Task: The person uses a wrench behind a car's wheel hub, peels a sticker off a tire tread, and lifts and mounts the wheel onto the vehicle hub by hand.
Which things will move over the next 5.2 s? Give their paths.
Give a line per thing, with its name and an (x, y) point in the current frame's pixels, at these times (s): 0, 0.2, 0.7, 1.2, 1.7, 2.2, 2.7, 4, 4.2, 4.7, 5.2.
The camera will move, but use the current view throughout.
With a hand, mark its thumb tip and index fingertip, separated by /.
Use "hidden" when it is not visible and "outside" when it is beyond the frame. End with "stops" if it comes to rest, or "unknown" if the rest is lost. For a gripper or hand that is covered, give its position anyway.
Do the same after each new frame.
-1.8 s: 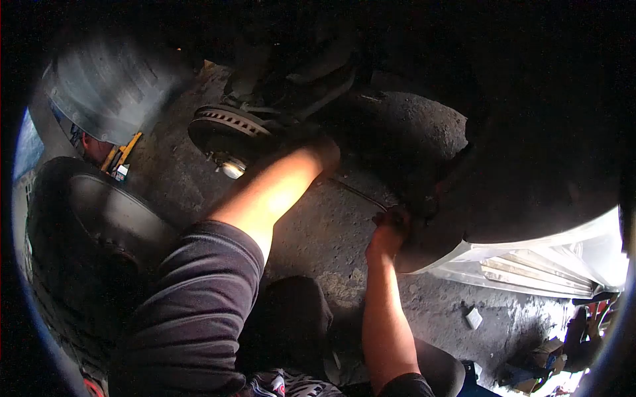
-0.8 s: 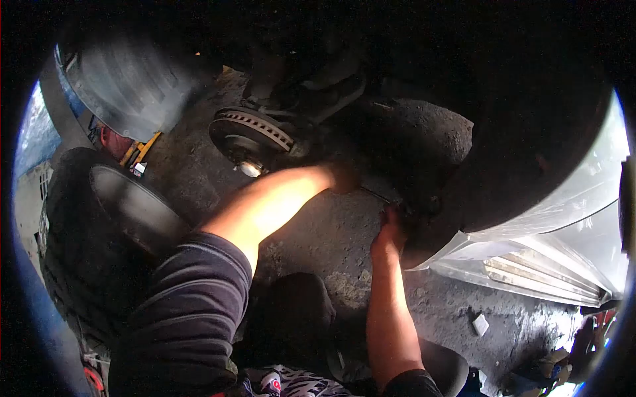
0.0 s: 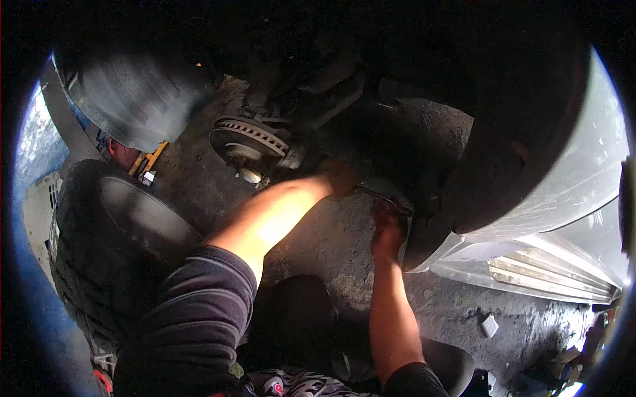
long metal box-end wrench: (378, 196) (377, 196) (376, 195) (370, 193) (373, 193) (373, 195) (372, 197) (355, 142) (332, 135) (328, 130) (267, 96)
left hand: (352, 188)/(358, 177) (352, 181)/(355, 173) (350, 186)/(345, 183) (359, 184)/(360, 177) (356, 182)/(354, 175) (355, 175)/(358, 166) (353, 183)/(354, 177) (300, 124)/(314, 106) (298, 136)/(319, 119) (299, 134)/(314, 128) (311, 132)/(314, 118)
right hand: (389, 212)/(390, 201) (400, 205)/(392, 191) (414, 184)/(403, 162) (394, 211)/(391, 196) (400, 216)/(398, 200) (393, 198)/(386, 179) (390, 208)/(389, 192) (374, 144)/(372, 137) (354, 129)/(347, 127) (355, 117)/(348, 119) (279, 93)/(288, 79)

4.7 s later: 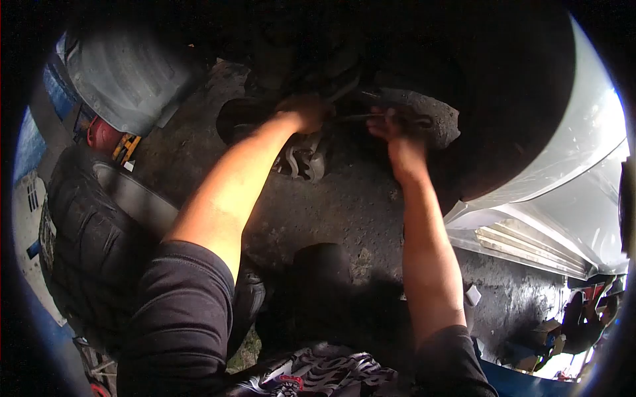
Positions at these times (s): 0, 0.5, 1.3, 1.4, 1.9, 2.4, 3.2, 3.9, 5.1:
long metal box-end wrench: (362, 117) (316, 81) (388, 123) (386, 122) (380, 119) hidden hidden hidden outside
left hand: (317, 118)/(330, 113) (326, 117)/(327, 104) (328, 120)/(330, 104) (329, 120)/(330, 105) (321, 119)/(320, 102) (319, 117)/(319, 102) (319, 122)/(318, 109) (302, 120)/(302, 107) outside
right hand: (388, 109)/(379, 109) (330, 80)/(333, 69) (397, 116)/(392, 114) (391, 112)/(389, 107) (422, 131)/(415, 119) (414, 108)/(408, 95) (373, 270)/(365, 257) (404, 290)/(404, 288) outside

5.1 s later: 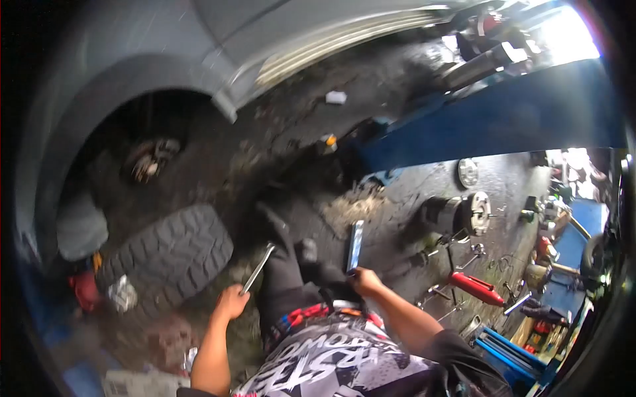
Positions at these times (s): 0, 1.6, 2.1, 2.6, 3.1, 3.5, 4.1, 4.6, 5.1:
long metal box-end wrench: (256, 271) (193, 374) (189, 380) (141, 366) (78, 333) hidden hidden hidden hidden
left hand: (247, 293)/(240, 294) (197, 384)/(200, 386) (196, 391)/(197, 388) (151, 377)/(152, 375) (87, 346)/(90, 345) unknown
right hand: (348, 281)/(351, 281) (305, 316)/(306, 314) (259, 308)/(259, 304) (205, 335)/(204, 331) (194, 324)/(199, 319) (189, 349)/(192, 346) (156, 363)/(161, 361) (174, 362)/(178, 359) (132, 351)/(135, 348)

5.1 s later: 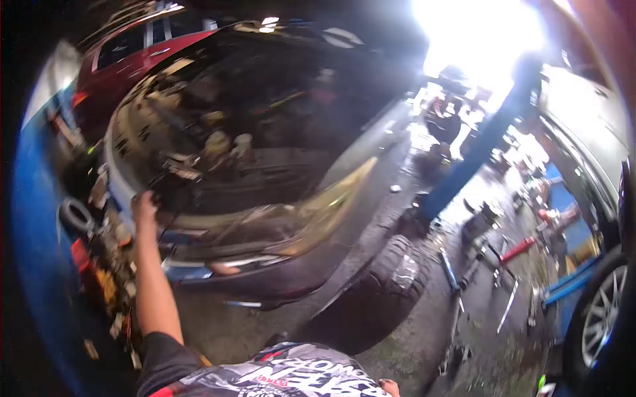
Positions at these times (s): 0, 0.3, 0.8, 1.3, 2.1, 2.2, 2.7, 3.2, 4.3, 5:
long metal box-end wrench: (156, 185) (161, 167) (156, 154) (163, 161) (165, 152) (164, 154) hidden hidden hidden hidden
left hand: (150, 192)/(152, 192) (148, 171)/(150, 168) (162, 156)/(152, 155) (167, 162)/(146, 160) (170, 158)/(159, 155) (169, 161)/(158, 158) (207, 301)/(189, 292) (272, 372)/(261, 367) (382, 263)/(375, 258) (382, 263)/(375, 258)
right hand: (381, 379)/(379, 378) (373, 384)/(373, 386) (369, 384)/(368, 385) (369, 388)/(368, 388) outside outside/(368, 396) (400, 387)/(401, 385) (428, 322)/(429, 319) (414, 255)/(408, 249) (415, 259)/(413, 254)

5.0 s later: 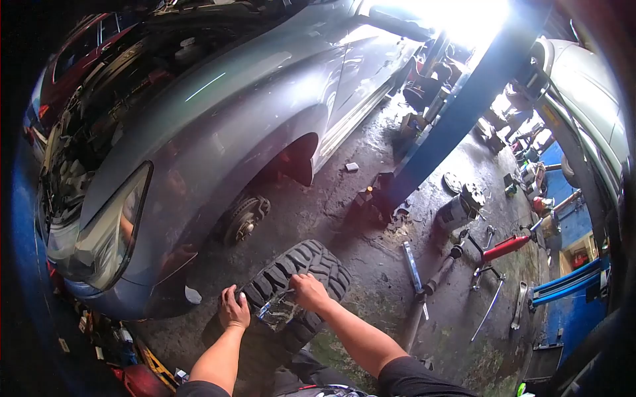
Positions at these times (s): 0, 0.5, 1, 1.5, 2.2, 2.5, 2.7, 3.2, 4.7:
shiny plastic tire label sticker: (278, 310) (282, 308) (285, 309) (274, 314) (274, 314) (276, 315) (276, 316) (283, 323) (274, 325)
right hand: (298, 293)/(293, 285) (306, 306)/(300, 300) (313, 319)/(305, 313) (297, 351)/(291, 347) (277, 305)/(269, 295) (275, 302)/(269, 298) (275, 302)/(269, 298) (299, 328)/(293, 325) (274, 317)/(267, 310)

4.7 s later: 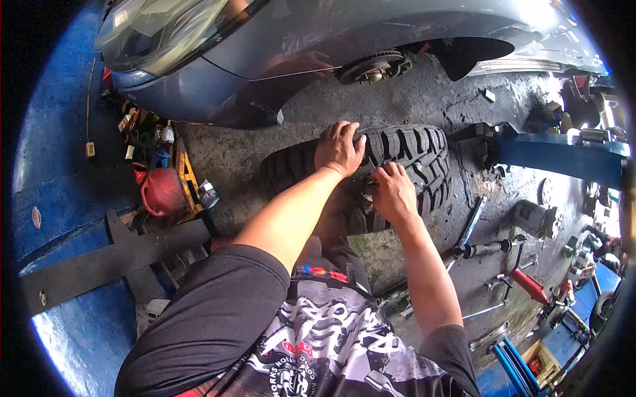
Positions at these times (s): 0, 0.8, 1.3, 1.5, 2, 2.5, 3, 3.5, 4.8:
shiny plastic tire label sticker: (369, 197) (370, 202) (385, 206) (397, 235) (384, 201) (388, 188) (388, 197) (399, 311) (455, 321)
left hand: (362, 137)/(355, 124) (362, 137)/(356, 125) (362, 137)/(357, 125) (362, 137)/(357, 125) (363, 139)/(358, 125) (363, 141)/(358, 129) (364, 141)/(360, 129) (362, 140)/(358, 124) (410, 277)/(422, 263)
right hand: (380, 190)/(378, 177) (376, 180)/(371, 175) (403, 222)/(401, 214) (408, 240)/(407, 232) (397, 204)/(403, 201) (398, 202)/(406, 191) (403, 204)/(409, 187) (404, 311)/(410, 305) (458, 329)/(459, 327)

